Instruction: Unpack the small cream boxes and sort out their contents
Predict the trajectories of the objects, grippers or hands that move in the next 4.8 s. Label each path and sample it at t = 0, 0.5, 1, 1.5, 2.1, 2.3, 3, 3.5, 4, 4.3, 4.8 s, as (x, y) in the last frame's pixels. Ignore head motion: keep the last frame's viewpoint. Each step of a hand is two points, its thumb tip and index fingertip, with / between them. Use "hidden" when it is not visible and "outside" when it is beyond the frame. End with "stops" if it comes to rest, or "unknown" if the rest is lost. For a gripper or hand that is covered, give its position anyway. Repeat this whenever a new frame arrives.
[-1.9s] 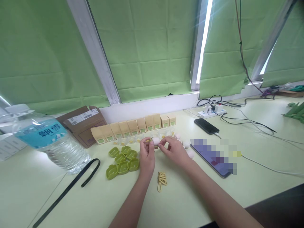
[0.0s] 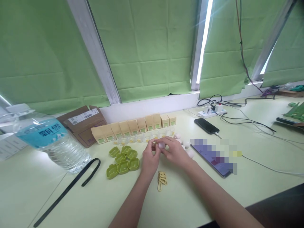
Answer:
small green plastic tray: hidden hidden (158, 143) (156, 143) (159, 144) (159, 145) (154, 144) (150, 143) (157, 139) stops
pale pink cylinder: (161, 145) (162, 146) (164, 142) (167, 137) (184, 133) (183, 136) stops
yellow cord loop: hidden hidden hidden (151, 148) (151, 152) (152, 152) hidden hidden (152, 141) stops
left hand: (158, 145)/(158, 141) (159, 145)/(161, 143) (162, 145)/(160, 138) (160, 144)/(156, 140) (162, 146)/(159, 141) (163, 146)/(160, 142) (157, 146)/(154, 144) (146, 140)/(147, 143) (157, 142)/(154, 140) (159, 144)/(157, 142) (157, 144)/(156, 144)
right hand: (161, 148)/(156, 143) (164, 150)/(160, 147) (163, 142)/(161, 139) (166, 139)/(164, 135) (183, 135)/(181, 131) (183, 137)/(180, 133) (149, 146)/(145, 143) (153, 148)/(153, 142) (158, 141)/(156, 138) (160, 139)/(158, 137) (156, 143)/(155, 139)

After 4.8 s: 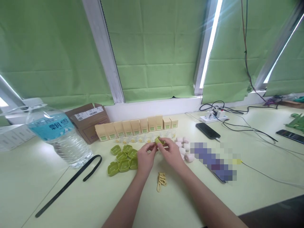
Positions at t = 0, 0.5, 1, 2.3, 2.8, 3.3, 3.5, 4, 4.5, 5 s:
small green plastic tray: (159, 141) (159, 141) (157, 143) (153, 145) (151, 145) (151, 145) (154, 145) (159, 148) (112, 146) (108, 153)
yellow cord loop: (157, 142) (156, 140) hidden (165, 142) (168, 193) stops
left hand: (158, 145)/(158, 144) (158, 147)/(157, 142) (159, 148)/(158, 137) (155, 151)/(153, 139) (154, 149)/(151, 139) (156, 148)/(152, 139) (162, 147)/(156, 141) (166, 149)/(164, 144) (117, 149)/(115, 141) (108, 157)/(109, 149)
right hand: (158, 143)/(157, 140) (158, 146)/(156, 141) (160, 144)/(156, 144) (166, 143)/(165, 144) (164, 170)/(165, 174) (162, 159)/(161, 164) (164, 148)/(160, 148) (166, 143)/(162, 142) (162, 148)/(158, 147) (162, 149)/(158, 149)

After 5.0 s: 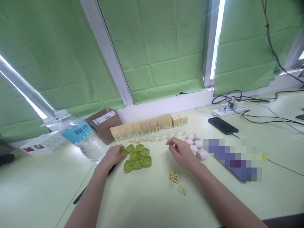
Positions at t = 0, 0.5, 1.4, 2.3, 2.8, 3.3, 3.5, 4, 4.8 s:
small cream box with green label: (176, 121) (176, 121) (176, 121) (176, 121) (176, 120) (178, 116) (172, 132) (180, 138) (183, 136)
left hand: (123, 155)/(124, 148) (125, 154)/(120, 154) (178, 145)/(180, 150) (178, 147)/(179, 155) (178, 146)/(180, 154) (171, 141)/(175, 145) (166, 140)/(169, 142) (166, 137)/(168, 136) (151, 135)/(152, 134)
right hand: (172, 146)/(167, 147) (172, 147)/(168, 147) (173, 141)/(167, 139) (172, 128)/(168, 121) (176, 122)/(171, 116) (177, 114)/(178, 105) (172, 125)/(174, 119) (184, 131)/(182, 128) (188, 128)/(186, 129)

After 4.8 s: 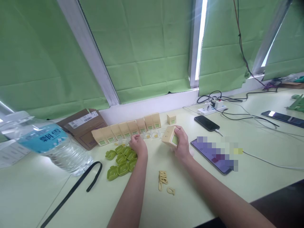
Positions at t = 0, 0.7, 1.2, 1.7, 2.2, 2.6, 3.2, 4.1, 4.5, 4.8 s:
small cream box with green label: (171, 137) (175, 135) (172, 135) (157, 139) (158, 142) (155, 139) (162, 138) stops
left hand: (138, 138)/(140, 136) (171, 135)/(171, 136) (166, 132)/(169, 134) (151, 140)/(151, 135) (149, 140)/(151, 137) (147, 139)/(152, 137) (156, 140)/(154, 139) (155, 142)/(155, 139) (159, 144)/(157, 140) (158, 146)/(155, 140)
right hand: (176, 128)/(174, 129) (182, 126)/(179, 128) unknown

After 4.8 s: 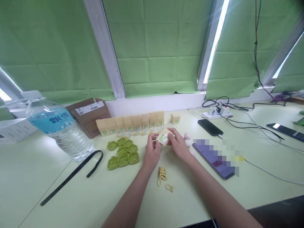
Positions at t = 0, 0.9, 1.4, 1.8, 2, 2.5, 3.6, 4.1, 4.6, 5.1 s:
small cream box with green label: (164, 137) (165, 138) (166, 137) (162, 138) (162, 138) (165, 140) (163, 142) (166, 145) (167, 145) (170, 146)
left hand: (160, 142)/(159, 136) (163, 144)/(161, 135) (163, 143)/(161, 134) (163, 141)/(159, 132) (166, 142)/(159, 132) (164, 148)/(166, 134) (164, 147)/(165, 136) (166, 149)/(168, 138) (166, 149)/(168, 138) (167, 152)/(169, 139)
right hand: (169, 133)/(165, 131) (170, 132)/(165, 134) (169, 131)/(165, 134) (166, 135)/(166, 130) (163, 138)/(164, 131) (164, 139)/(171, 135) (167, 137)/(174, 140) (170, 137)/(177, 143) (170, 136)/(179, 144) (181, 135)/(178, 144)

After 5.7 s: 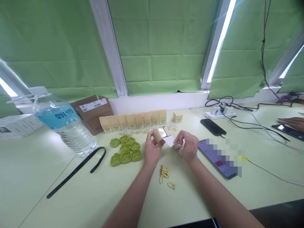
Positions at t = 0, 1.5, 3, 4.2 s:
green plastic tray with pink insert: hidden (158, 133) hidden (170, 131)
right hand: (185, 133)/(180, 146) (166, 141)/(160, 141) (167, 137)/(165, 138) (177, 129)/(174, 130)

